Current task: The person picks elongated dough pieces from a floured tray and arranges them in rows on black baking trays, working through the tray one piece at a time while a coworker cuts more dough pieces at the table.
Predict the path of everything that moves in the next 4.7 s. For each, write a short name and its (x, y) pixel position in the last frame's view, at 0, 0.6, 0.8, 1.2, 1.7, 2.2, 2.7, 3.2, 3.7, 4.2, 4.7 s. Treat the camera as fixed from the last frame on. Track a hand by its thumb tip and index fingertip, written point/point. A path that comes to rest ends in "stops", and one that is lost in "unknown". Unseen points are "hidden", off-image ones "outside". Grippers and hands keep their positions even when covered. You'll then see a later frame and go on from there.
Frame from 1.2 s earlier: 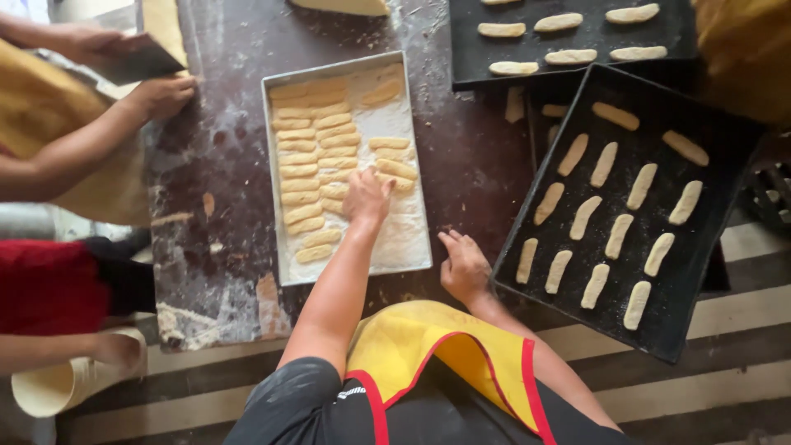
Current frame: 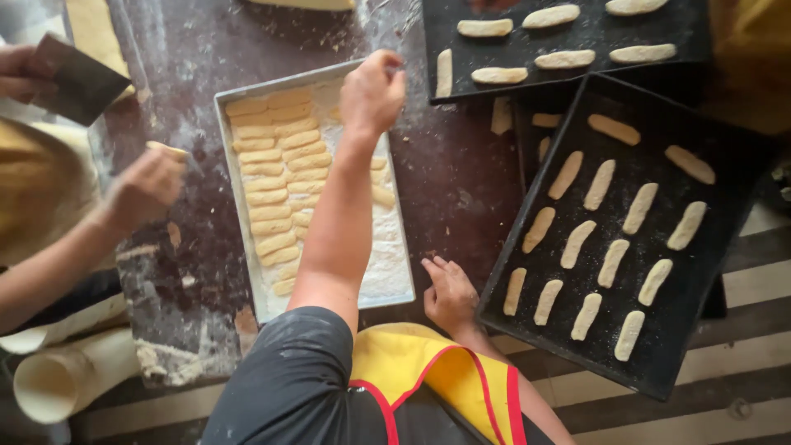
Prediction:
elongated dough piece: (382, 195) (381, 189) (369, 177) (362, 85) (381, 103) (367, 206) (367, 206) (366, 203) (356, 207) stops
left hand: (404, 77)/(402, 66) (375, 188)/(359, 185) (375, 185)/(361, 173) (363, 85)/(361, 64) (381, 94)/(378, 66) (351, 202)/(338, 185) (377, 298)/(375, 295) (382, 208)/(347, 177) (376, 220)/(358, 194) (353, 279)/(356, 271) (379, 300)/(368, 298)
right hand: (434, 284)/(426, 261) (435, 285)/(428, 263) (435, 285)/(427, 264) (440, 278)/(432, 256) (441, 278)/(433, 256) (440, 286)/(431, 265) (438, 281)/(427, 261) (432, 275)/(422, 256) (431, 276)/(421, 257) (430, 273)/(421, 254) (431, 255)/(433, 234)

